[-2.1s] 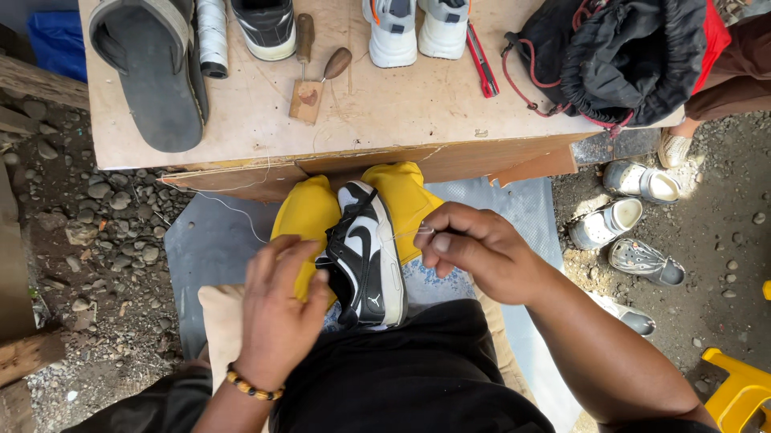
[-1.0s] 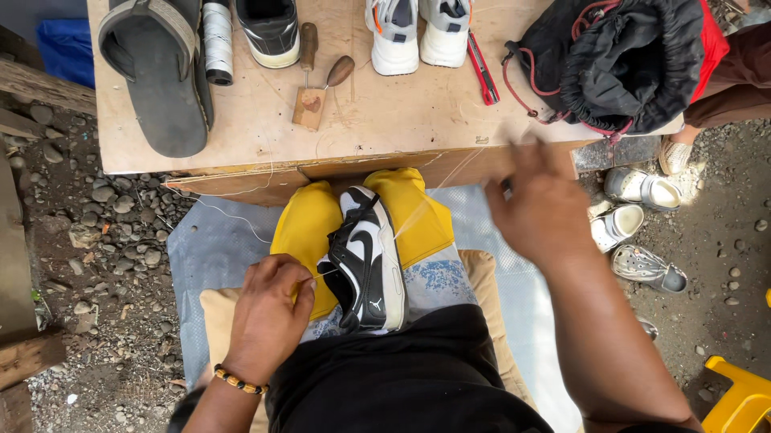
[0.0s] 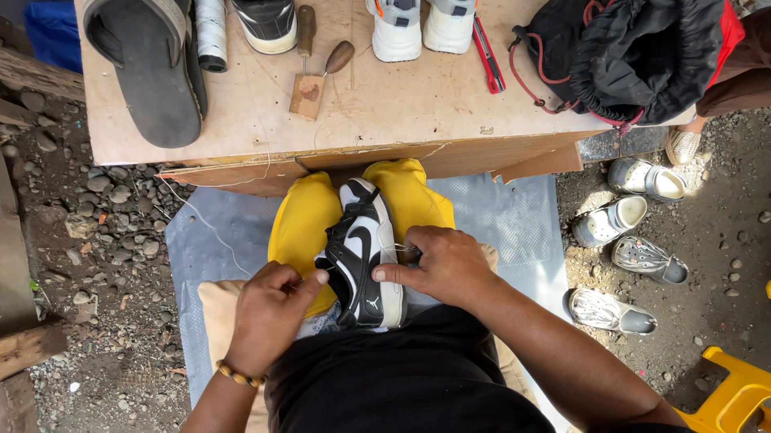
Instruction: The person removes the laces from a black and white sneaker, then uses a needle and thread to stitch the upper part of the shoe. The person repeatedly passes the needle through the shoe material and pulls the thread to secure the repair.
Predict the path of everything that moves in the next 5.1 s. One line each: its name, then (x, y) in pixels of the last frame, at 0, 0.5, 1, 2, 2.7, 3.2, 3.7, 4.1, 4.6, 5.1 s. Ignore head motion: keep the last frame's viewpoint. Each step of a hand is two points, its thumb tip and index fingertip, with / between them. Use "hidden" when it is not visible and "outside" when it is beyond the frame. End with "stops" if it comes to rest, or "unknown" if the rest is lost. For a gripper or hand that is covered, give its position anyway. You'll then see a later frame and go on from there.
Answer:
black-handled stitching awl: (410, 250) (453, 223) (416, 260) (401, 259) (392, 256) (406, 247) (399, 249) (402, 248) (414, 255) (407, 244)
white stitching thread: (398, 248) (409, 235) (298, 259) (298, 259) (298, 259) (329, 265) (252, 235) (262, 255) (276, 262) (296, 259)
left hand: (323, 276)/(292, 302) (278, 265)/(275, 262) (389, 272)/(385, 270) (377, 282)/(375, 263) (378, 283)/(375, 269) (320, 274)/(315, 267) (345, 281)/(354, 272) (354, 281)/(370, 269) (351, 278)/(345, 280) (259, 267)/(257, 271)
right hand: (376, 274)/(422, 261) (421, 220)/(426, 203) (413, 268)/(393, 248) (410, 262)/(391, 252) (400, 267)/(398, 256) (404, 258)/(400, 245) (398, 255)/(402, 246) (400, 255)/(406, 245) (415, 260)/(416, 275) (405, 252)/(399, 237)

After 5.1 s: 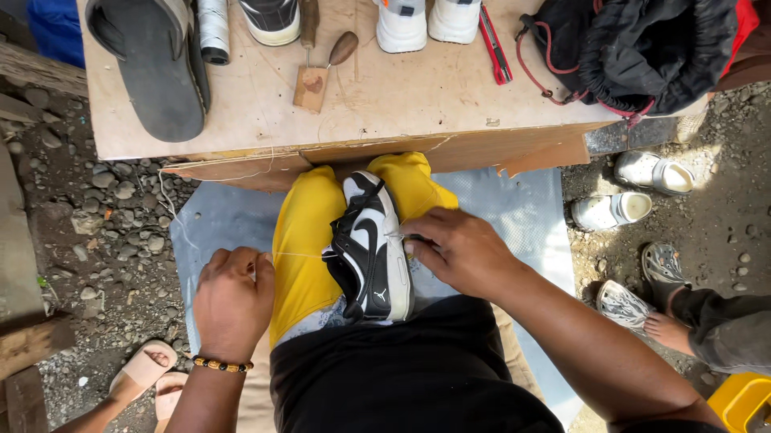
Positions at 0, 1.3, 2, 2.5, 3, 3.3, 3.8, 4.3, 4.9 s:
black-handled stitching awl: (410, 238) (427, 238) (585, 148) (434, 231) (413, 250) (408, 250) (417, 256) (417, 259) (410, 259)
white stitching thread: (299, 254) (416, 191) (439, 198) (398, 237) (402, 246) (306, 250) (422, 221) stops
left hand: (261, 261)/(259, 266) (421, 222)/(427, 218) (313, 272)/(313, 270) (328, 299)/(327, 306) (322, 261)/(297, 275) (287, 253)/(261, 270) (373, 281)/(374, 276) (378, 281)/(379, 267) (385, 286)/(382, 270)
right hand: (408, 245)/(401, 231) (404, 247)/(401, 246) (554, 135)/(557, 95) (417, 235)/(409, 236) (381, 271)/(419, 258) (378, 269)/(415, 260) (416, 272)/(403, 248) (420, 266)/(396, 251) (416, 264)/(401, 265)

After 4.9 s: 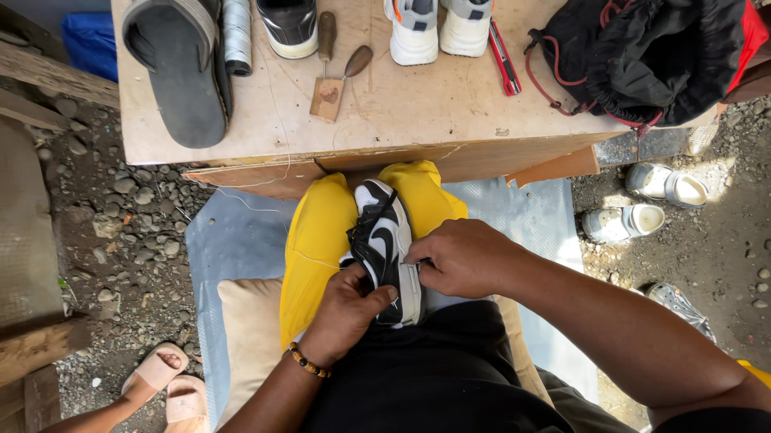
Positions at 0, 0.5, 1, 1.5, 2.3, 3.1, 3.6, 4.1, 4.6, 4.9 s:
black-handled stitching awl: (420, 263) (423, 254) (415, 254) (418, 253) (430, 249) (430, 245) (436, 244) (472, 240) (516, 184) (673, 112)
white stitching thread: (307, 259) (307, 259) (283, 242) (301, 251) (320, 254) (418, 249) (425, 244) (419, 231) (443, 212) (463, 187)
left hand: (396, 290)/(393, 274) (328, 264)/(326, 241) (348, 284)/(363, 279) (376, 280)/(385, 270) (297, 261)/(294, 252) (336, 268)/(339, 239) (361, 272)/(362, 273) (423, 217)/(425, 221) (334, 243)/(335, 222) (331, 271)/(332, 268)
right hand: (426, 268)/(412, 269) (425, 263)/(416, 258) (417, 260)/(417, 250) (415, 260)/(415, 247) (441, 258)/(427, 262) (436, 250)/(425, 241) (442, 249)/(430, 257) (444, 249)/(442, 243) (491, 192)/(477, 177) (626, 99)/(621, 82)

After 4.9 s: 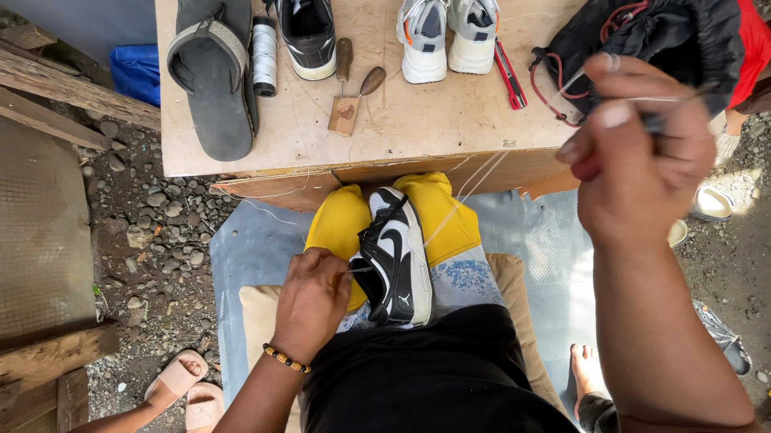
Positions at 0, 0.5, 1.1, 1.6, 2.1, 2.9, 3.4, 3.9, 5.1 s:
black-handled stitching awl: (657, 118) (443, 241) (434, 253) (453, 262) (433, 263) (442, 271) (439, 274) (431, 274) (434, 256)
white stitching thread: (467, 192) (296, 250) (305, 255) (431, 254) (419, 260) (435, 234) (435, 234) (435, 234) (365, 265)
left hand: (346, 276)/(346, 273) (357, 287)/(357, 295) (371, 292)/(378, 284) (370, 288)/(367, 283) (336, 258)/(315, 277) (405, 288)/(405, 279) (406, 289)/(405, 277) (407, 292)/(406, 274) (347, 275)/(348, 275)
right hand: (612, 107)/(609, 92) (439, 250)/(438, 243) (434, 255)/(410, 240) (417, 274)/(431, 247) (406, 278)/(432, 271) (441, 278)/(420, 257) (438, 280)/(419, 262) (433, 281)/(423, 276) (431, 267)/(429, 256)

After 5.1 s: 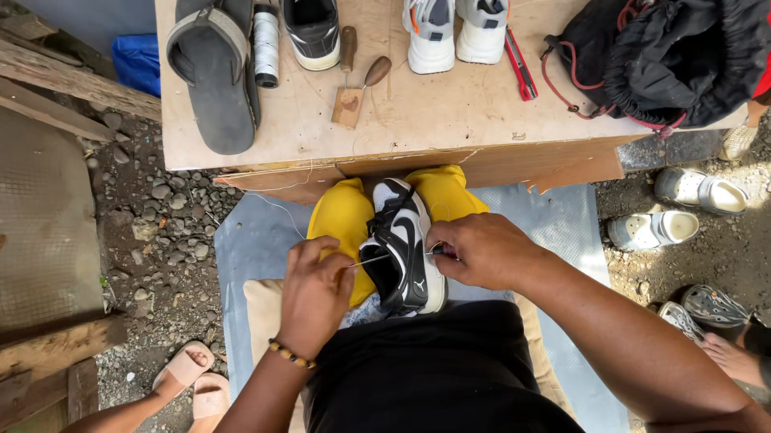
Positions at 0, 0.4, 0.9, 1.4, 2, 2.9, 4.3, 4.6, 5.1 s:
black and white sneaker: (404, 248) (401, 243) (403, 245) (401, 245) (399, 244) (400, 244) (413, 277) stops
black-handled stitching awl: (440, 250) (432, 250) (438, 253) (448, 256) (445, 245) (454, 250) (492, 239) (459, 226) (667, 119)
white stitching thread: (369, 260) (304, 241) (320, 247) (317, 248) (334, 260) (432, 246) (472, 231) (454, 194) (500, 174)
left hand: (350, 269)/(352, 269) (372, 271)/(388, 270) (389, 275)/(403, 261) (384, 268)/(379, 275) (301, 263)/(297, 263) (381, 270)/(377, 269) (447, 208)/(454, 202) (427, 198)/(433, 184) (352, 263)/(356, 242)
right hand: (437, 261)/(434, 250) (434, 257)/(440, 247) (433, 261)/(439, 248) (452, 255)/(442, 260) (441, 255)/(431, 236) (456, 257)/(446, 242) (467, 248)/(463, 239) (430, 237)/(425, 227) (617, 94)/(614, 79)

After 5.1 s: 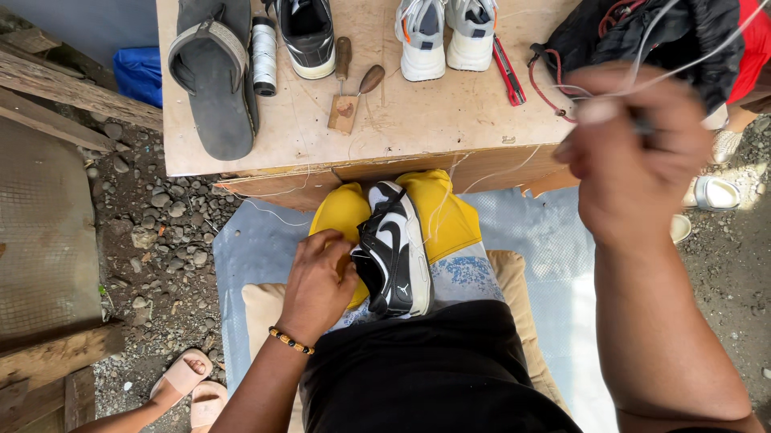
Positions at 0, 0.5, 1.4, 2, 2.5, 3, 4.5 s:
black-handled stitching awl: (638, 123) (444, 245) (433, 261) (441, 269) (438, 269) (427, 271) (425, 261)
white stitching thread: (488, 177) (424, 243) (421, 258) (448, 237) (448, 237) (448, 237) (314, 253)
left hand: (349, 267)/(353, 246) (360, 282)/(362, 289) (341, 261)/(323, 276) (408, 282)/(404, 271) (401, 283)/(403, 270) (401, 290)/(402, 273) (385, 282)/(405, 262)
right hand: (592, 100)/(589, 87) (432, 251)/(436, 250) (407, 279)/(434, 269) (436, 278)/(421, 254) (438, 274)/(417, 258) (432, 280)/(421, 278) (426, 267)/(427, 261)

